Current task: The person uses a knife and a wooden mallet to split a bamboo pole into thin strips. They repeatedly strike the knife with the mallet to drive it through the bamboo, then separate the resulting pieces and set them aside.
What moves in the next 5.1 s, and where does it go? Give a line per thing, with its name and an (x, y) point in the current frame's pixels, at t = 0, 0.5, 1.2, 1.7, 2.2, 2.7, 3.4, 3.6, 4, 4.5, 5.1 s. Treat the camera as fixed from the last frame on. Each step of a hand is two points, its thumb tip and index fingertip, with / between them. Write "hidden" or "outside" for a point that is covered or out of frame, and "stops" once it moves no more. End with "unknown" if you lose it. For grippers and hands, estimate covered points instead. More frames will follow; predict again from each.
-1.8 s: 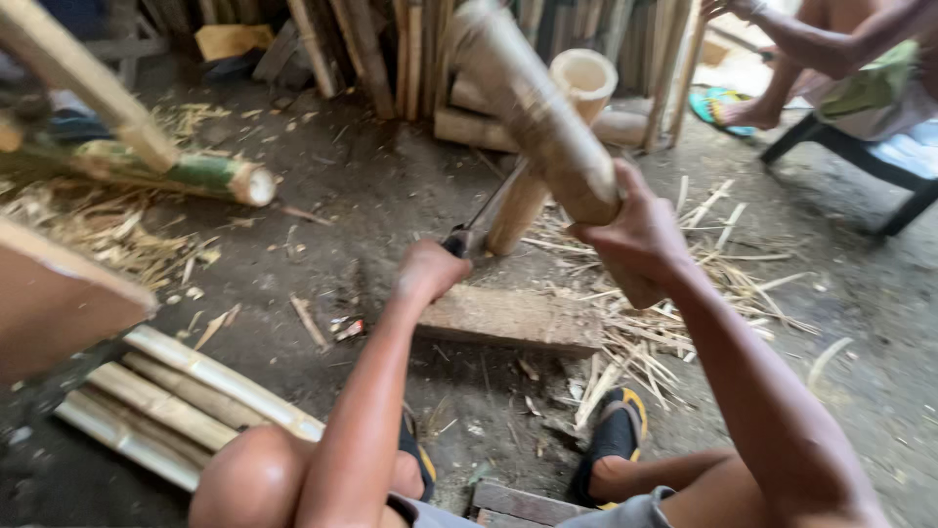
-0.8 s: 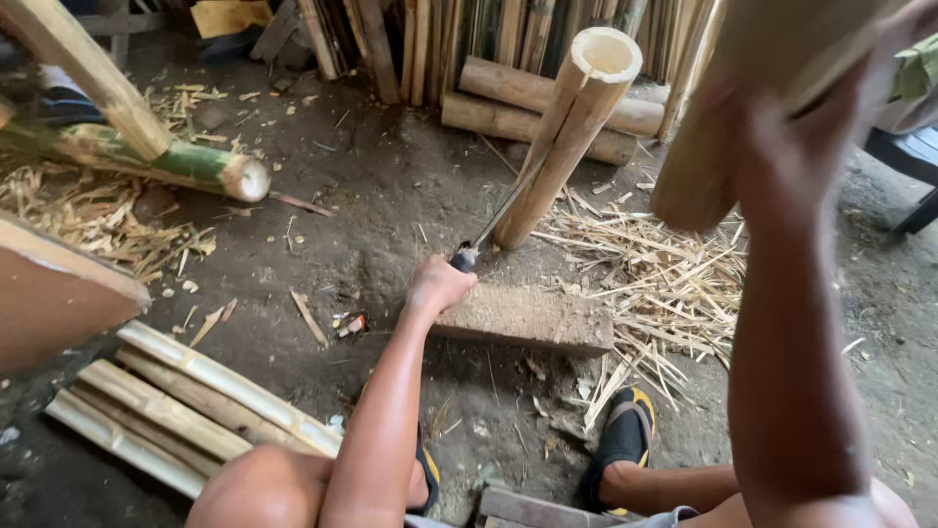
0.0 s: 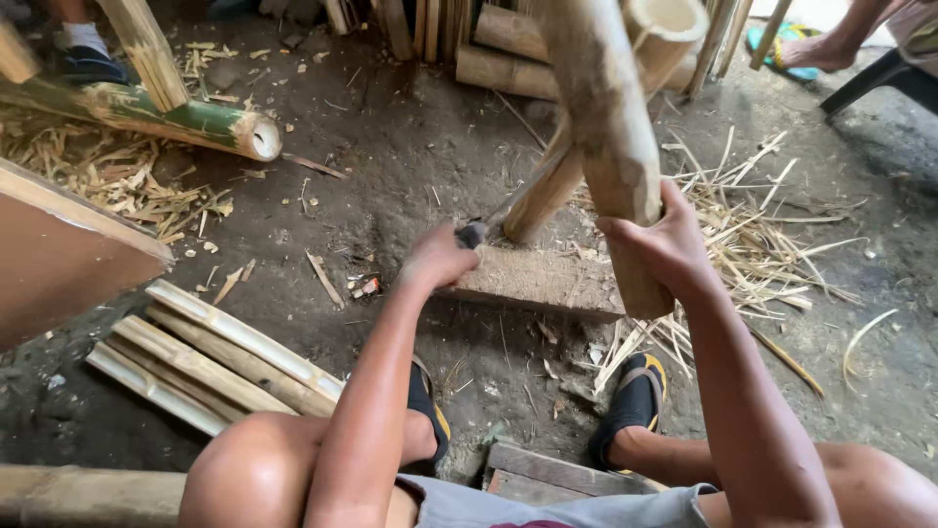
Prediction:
long knife with black and blue handle: (491, 220) (476, 218) (469, 236) (462, 246) (467, 257) (466, 249) (462, 256) (457, 265) (458, 270) (479, 162) (507, 181)
wooden club mallet: (613, 132) (658, 57) (808, 28) (683, 124) (531, 228) (696, 91) (644, 141) (532, 263) (563, 269) (548, 244) (530, 235)
tan bamboo pole section: (586, 139) (586, 139) (586, 139) (586, 139) (586, 139) (586, 139) (586, 139) (586, 139) (586, 139) (586, 139) (643, 66)
left hand: (471, 263)/(459, 247) (455, 264)/(440, 266) (444, 274)/(431, 284) (439, 294)/(428, 302) (444, 275)/(429, 283) (437, 293)/(430, 303) (436, 293)/(424, 299) (428, 297)/(421, 308) (425, 307)/(415, 316) (452, 199)/(438, 218) (492, 223)/(484, 230)
right hand: (606, 236)/(633, 197) (585, 211)/(621, 148) (628, 164)/(674, 98) (674, 175)/(727, 109) (533, 281)/(566, 245) (627, 134)/(655, 92) (577, 239)/(635, 191) (539, 314)/(568, 292) (674, 161)/(688, 185) (539, 281)/(553, 237) (583, 208)/(598, 221)

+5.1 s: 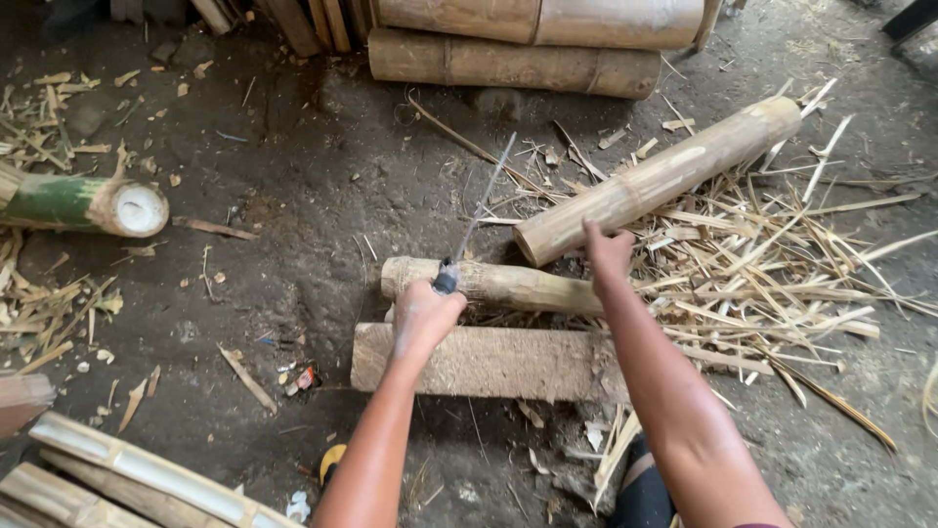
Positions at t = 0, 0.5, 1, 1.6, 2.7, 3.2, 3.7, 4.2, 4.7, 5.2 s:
long knife with black and blue handle: (469, 232) (484, 193) (519, 200) (414, 185) (416, 346) (475, 338) (555, 345) (550, 324) (543, 330) (541, 349)
tan bamboo pole section: (660, 180) (601, 140) (593, 140) hidden outside (500, 407) (500, 320) (508, 261) (504, 235) (498, 219)
left hand: (454, 298)/(446, 303) (480, 256)/(467, 259) (511, 262)/(496, 268) (434, 287)/(429, 301) (430, 480)/(413, 470) (457, 487)/(441, 497) (533, 483)/(496, 473) (528, 468)/(495, 455) (536, 464)/(502, 460) (571, 483)/(554, 491)
right hand: (584, 223)/(606, 231) (585, 192)/(611, 194) (605, 153)/(603, 173) (576, 195)/(805, 137) (570, 179)/(543, 159) (612, 166)/(604, 89) (606, 155)/(645, 57) (608, 127)/(622, 54) (587, 133)/(604, 48) (620, 160)/(625, 148)

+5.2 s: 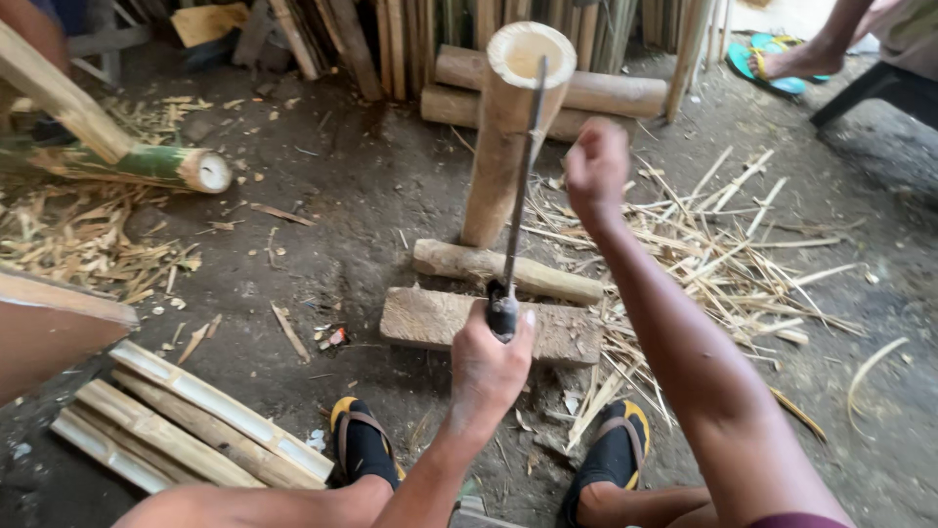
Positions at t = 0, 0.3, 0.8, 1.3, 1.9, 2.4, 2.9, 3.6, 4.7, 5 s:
long knife with black and blue handle: (516, 224) (493, 216) (494, 196) (515, 187) (498, 187) (497, 181) (453, 194) (476, 225) (453, 245) (452, 258)
wooden club mallet: (507, 271) (507, 271) (523, 264) (619, 279) (527, 56) (584, 17) (756, 46) (757, 44) (472, 167) (594, 74)
left hand: (531, 316)/(520, 327) (516, 315)/(504, 329) (517, 297)/(505, 307) (541, 278)/(530, 291) (517, 285)/(503, 276) (509, 278)/(495, 276) (447, 284)/(439, 293) (467, 287)/(459, 275) (450, 304)/(436, 314) (446, 300)/(439, 313)
right hand: (581, 148)/(584, 139) (537, 279)/(538, 261) (555, 288)/(562, 275) (615, 339)/(635, 298) (601, 189)/(637, 76) (619, 115)/(661, 7) (648, 83)/outside (587, 147)/(671, 23) (505, 262)/(534, 193) (536, 91)/(606, 16)

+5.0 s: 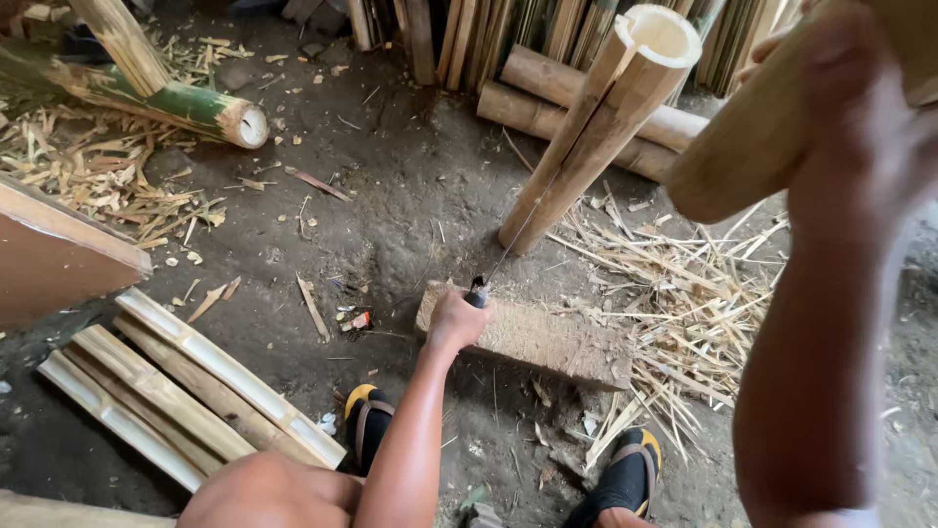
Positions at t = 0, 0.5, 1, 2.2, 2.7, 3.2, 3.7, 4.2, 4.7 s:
long knife with black and blue handle: (500, 260) (498, 269) (491, 294) (479, 301) (481, 318) (458, 323) (502, 275) (496, 275) (489, 289)
wooden club mallet: (784, 110) (576, 202) (638, 176) (624, 269) (567, 312) stops
tan bamboo pole section: (594, 135) (594, 135) (594, 135) (594, 135) (594, 135) (576, 187) (580, 184) (591, 190) (588, 196)
left hand: (489, 299)/(477, 311) (492, 308)/(481, 323) (466, 346)/(454, 352) (465, 351)/(455, 359) (467, 372)/(450, 372) (476, 374)/(475, 382) (498, 326)/(489, 329) (512, 320)/(502, 326) (491, 320)/(490, 329)
right hand: (706, 115)/(770, 61) (563, 277)/(605, 228) (559, 280)/(606, 230) (566, 316)/(624, 307) (620, 190)/(701, 152) (602, 160)/(636, 133) (607, 156)/(628, 128) (626, 163)/(652, 145) (621, 161)/(635, 146)

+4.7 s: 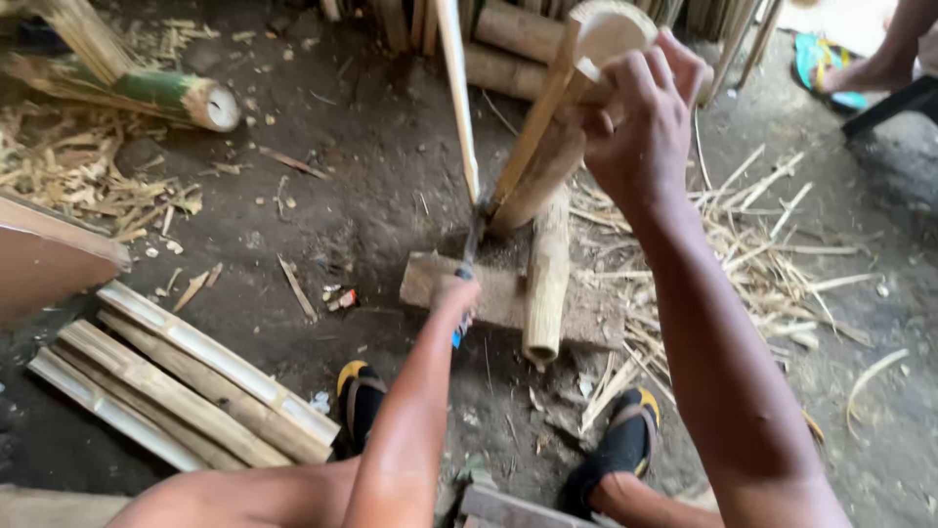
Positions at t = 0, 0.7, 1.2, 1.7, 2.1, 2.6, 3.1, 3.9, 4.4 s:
long knife with black and blue handle: (472, 246) (445, 228) (423, 170) (473, 150) (560, 205) (577, 222) (583, 222) (570, 206) (584, 204)
tan bamboo pole section: (550, 139) (533, 129) (553, 162) (582, 171) (579, 176) (588, 175) (593, 174) (574, 165) (600, 163)
left hand: (476, 279)/(475, 288) (468, 276)/(466, 286) (463, 239)/(459, 250) (498, 269)/(478, 272) (551, 351)/(524, 340) (569, 359)/(538, 346) (568, 357)/(536, 335) (569, 341)/(540, 328) (583, 341)/(558, 326)
right hand: (595, 93)/(609, 73) (573, 62)/(582, 52) (566, 103)/(584, 78) (604, 124)/(629, 45) (602, 120)/(645, 25) (612, 102)/(632, 27) (601, 98)/(630, 33) (581, 86)/outside (626, 85)/outside

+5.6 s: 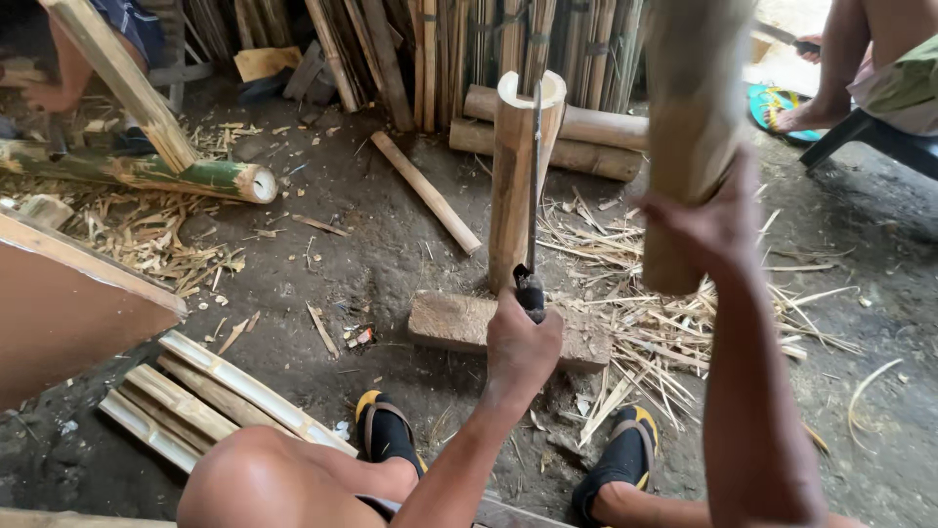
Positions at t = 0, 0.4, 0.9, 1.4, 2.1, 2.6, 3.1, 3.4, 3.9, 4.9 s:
long knife with black and blue handle: (533, 205) (532, 214) (525, 192) (508, 240) (461, 270) (458, 361) (486, 289) (544, 289) (621, 261) (571, 268)
wooden club mallet: (696, 125) (536, 101) (758, 67) (696, 94) (619, 113) (509, 261) (576, 295) (675, 317) (709, 371) (709, 371)
tan bamboo pole section: (519, 183) (519, 183) (519, 183) (519, 183) (519, 183) (519, 183) (519, 183) (519, 183) (662, 165) (573, 93)
left hand: (552, 313)/(538, 306) (546, 295)/(524, 283) (517, 284)/(508, 296) (495, 308)/(484, 322) (448, 329)/(435, 343) (463, 365)/(448, 369) (486, 341)/(478, 357) (538, 339)/(527, 352) (590, 271)/(586, 274) (544, 260)/(502, 237)
right hand: (636, 199)/(728, 127) (622, 214)/(629, 108) (642, 170)/(645, 48) (665, 150)/(746, 42) (587, 171)/(648, 68) (523, 299)/(543, 234) (556, 328)/(594, 306) (622, 333)/(682, 342) (601, 282)/(608, 291) (553, 292)/(561, 298)

